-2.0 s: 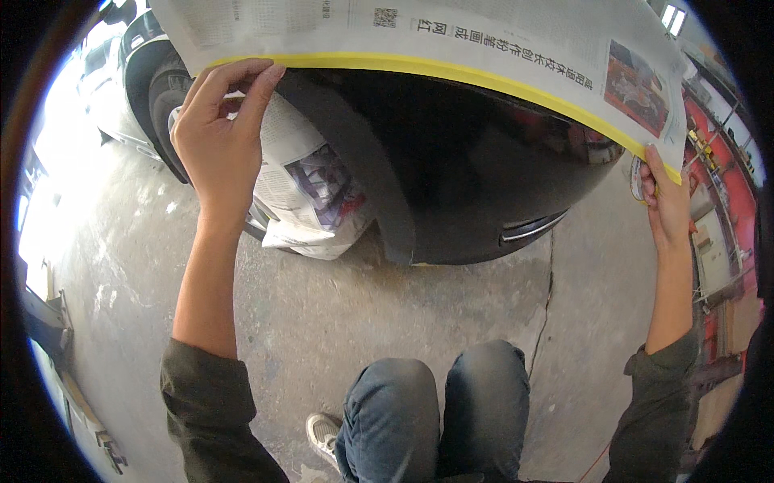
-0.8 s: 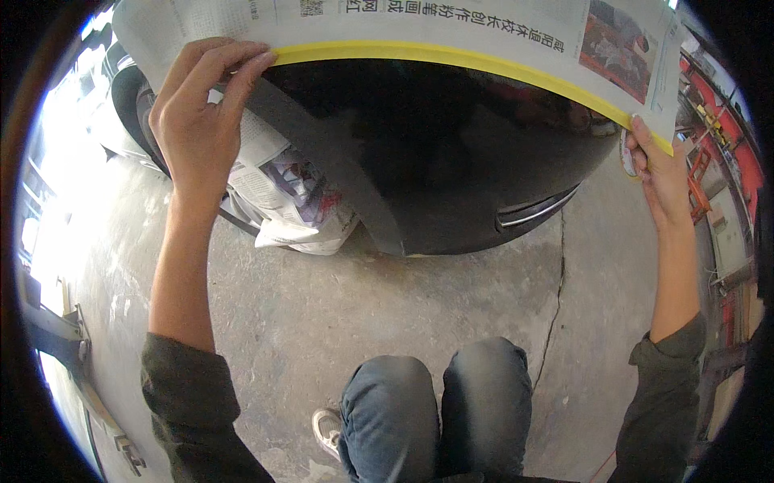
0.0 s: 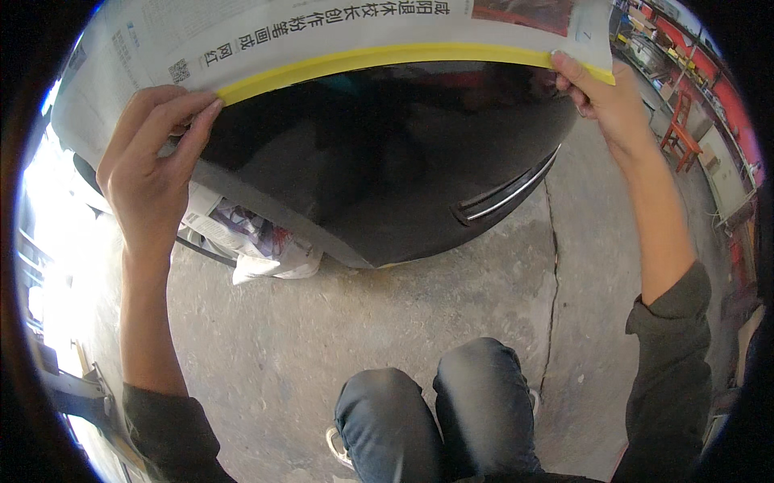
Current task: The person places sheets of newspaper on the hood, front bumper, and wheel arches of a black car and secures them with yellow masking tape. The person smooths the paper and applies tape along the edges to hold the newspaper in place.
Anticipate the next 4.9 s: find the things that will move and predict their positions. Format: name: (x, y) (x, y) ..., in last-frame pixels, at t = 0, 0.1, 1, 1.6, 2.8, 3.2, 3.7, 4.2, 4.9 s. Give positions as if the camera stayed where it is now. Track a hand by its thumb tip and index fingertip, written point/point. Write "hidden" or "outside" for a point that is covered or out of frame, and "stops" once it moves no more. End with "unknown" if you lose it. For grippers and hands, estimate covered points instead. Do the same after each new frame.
newspaper sheet with colorful pictures: (327, 24) (329, 22) outside outside outside outside stops
roll of yellow masking tape: hidden hidden hidden hidden (611, 132) (550, 226) (528, 252) (680, 398) hidden
left hand: (206, 120)/(204, 101) (213, 118)/(208, 100) (336, 69)/(332, 56) (437, 46)/(429, 36) (529, 44)/(515, 35) (557, 216)/(546, 203) (540, 252)/(540, 227) outside outside
right hand: (552, 58)/(558, 74) (558, 54)/(562, 70) (523, 51)/(525, 61) (520, 51)/(527, 49) (580, 111)/(584, 109) (559, 239)/(553, 196) (524, 281)/(501, 283) (686, 332)/(674, 355) unknown

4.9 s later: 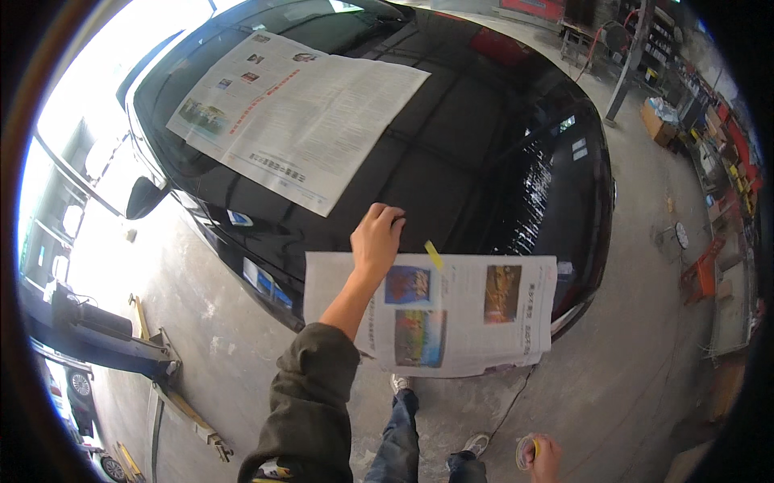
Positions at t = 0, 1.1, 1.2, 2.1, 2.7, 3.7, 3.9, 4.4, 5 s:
roll of yellow masking tape: (528, 452) (655, 242) (709, 227) hidden hidden hidden hidden hidden (637, 226)
newspaper sheet with dense text and a dark photo: hidden hidden (626, 284) outside outside (656, 287) (670, 280) (624, 112) (470, 229)
newspaper sheet with a long red headline: (290, 115) (379, 207) (394, 214) (188, 384) (190, 439) (245, 195) (260, 165) (305, 129) (286, 143)
left hand: (400, 223)/(396, 211) (318, 320)/(313, 306) (339, 339)/(334, 329) unknown
right hand: (535, 435)/(525, 447) (641, 303)/(653, 277) (705, 280)/(708, 252) unknown

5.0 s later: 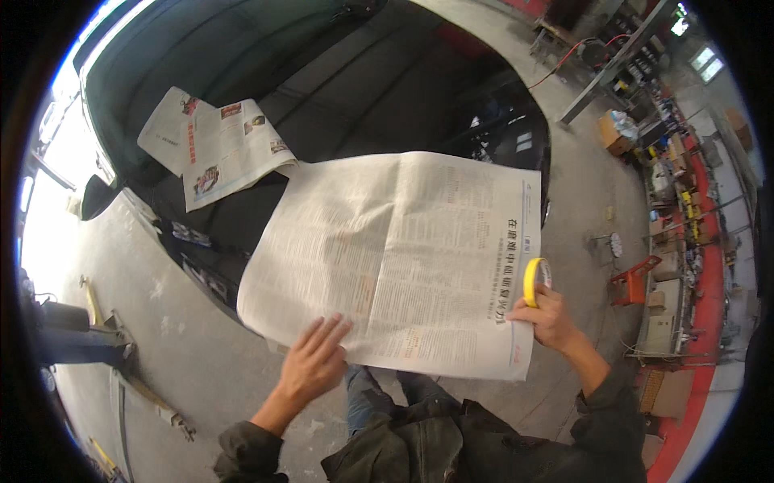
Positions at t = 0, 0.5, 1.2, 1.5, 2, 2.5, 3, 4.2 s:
roll of yellow masking tape: (537, 283) (520, 258) (381, 276) (370, 254) (393, 229) (395, 221) (447, 195) hidden
newspaper sheet with dense text and a dark photo: (393, 260) (374, 295) (366, 298) (366, 298) (366, 298) (360, 296) (377, 293) (374, 292)
left hand: (340, 354)/(335, 355) (381, 364)/(374, 354) (320, 268)/(320, 273) (342, 267)/(338, 267) (271, 258)/(271, 261) (248, 256)/(245, 261) (300, 280)/(281, 250) (370, 271)/(361, 241)
right hand: (515, 318)/(512, 314) (500, 289)/(493, 267) (388, 273)/(376, 257) (382, 253)/(370, 238) (387, 240)/(386, 233) (386, 222)/(394, 224) (442, 210)/(433, 197) (451, 212)/(460, 211)

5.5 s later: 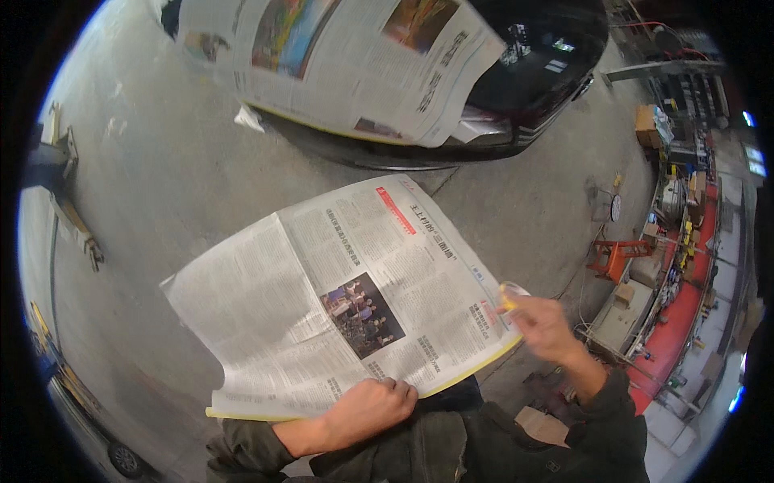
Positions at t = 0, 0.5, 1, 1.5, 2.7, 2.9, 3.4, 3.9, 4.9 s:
roll of yellow masking tape: (514, 298) (456, 304) (454, 310) (509, 249) (518, 220) (516, 226) (533, 229) (541, 261) (520, 254)
newspaper sheet with dense text and a dark photo: (351, 302) (342, 292) (355, 287) (400, 261) (400, 238) (414, 242) (387, 236) (463, 235) (414, 246)
left hand: (396, 403)/(394, 396) (386, 392)/(393, 379) (370, 351)/(383, 337) (371, 260)/(371, 252) (326, 231)/(324, 221) (370, 243)/(367, 217) (448, 249)/(453, 243) (444, 238)/(448, 230) (381, 258)/(383, 249)
right hand: (510, 324)/(502, 301) (459, 352)/(446, 342) (456, 346)/(449, 337) (491, 275)/(491, 270) (492, 241)/(498, 236) (488, 249)/(494, 247) (502, 247)/(503, 242) (546, 252)/(549, 248) (480, 264)/(487, 261)

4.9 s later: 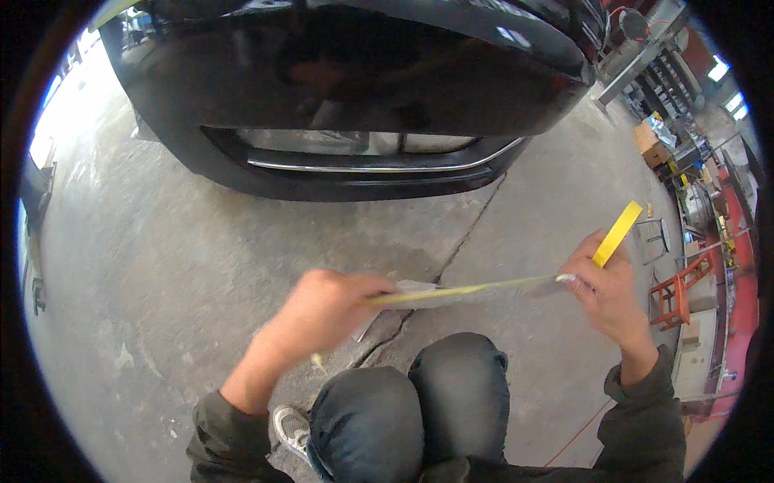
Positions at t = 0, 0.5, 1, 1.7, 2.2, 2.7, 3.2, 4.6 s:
roll of yellow masking tape: (618, 234) (624, 202) (647, 170) (628, 153) (523, 320) hidden hidden (533, 192)
newspaper sheet with dense text and a dark photo: (441, 293) (422, 293) (425, 284) (422, 297) (436, 99) (454, 145) (346, 136) (360, 147)
left hand: (382, 305)/(386, 290) (314, 284)/(308, 280) (324, 261)/(318, 253) (483, 254)/(483, 242) (339, 41)/(377, 60) outside (108, 186)/(127, 168) (264, 170)/(247, 159)
right hand: (561, 285)/(571, 275) (577, 247)/(583, 239) (609, 221)/(611, 214) (583, 218)/(584, 183) (542, 306)/(527, 294) (535, 248)/(532, 228) (585, 94)/(575, 83) (520, 171)/(526, 164)

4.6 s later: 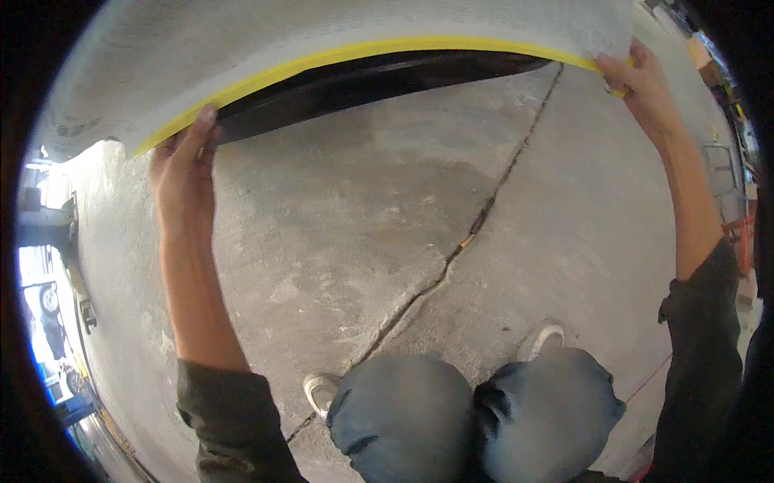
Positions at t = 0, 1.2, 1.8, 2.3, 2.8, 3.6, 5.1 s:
roll of yellow masking tape: (619, 82) (691, 126) hidden hidden hidden (96, 125) (140, 154)
newspaper sheet with dense text and a dark photo: (327, 30) (261, 217) (693, 40) (708, 133) hidden outside outside
left hand: (203, 112)/(193, 107) (304, 125)/(273, 93) unknown
right hand: (598, 49)/(600, 43) (678, 133)/(665, 125) unknown

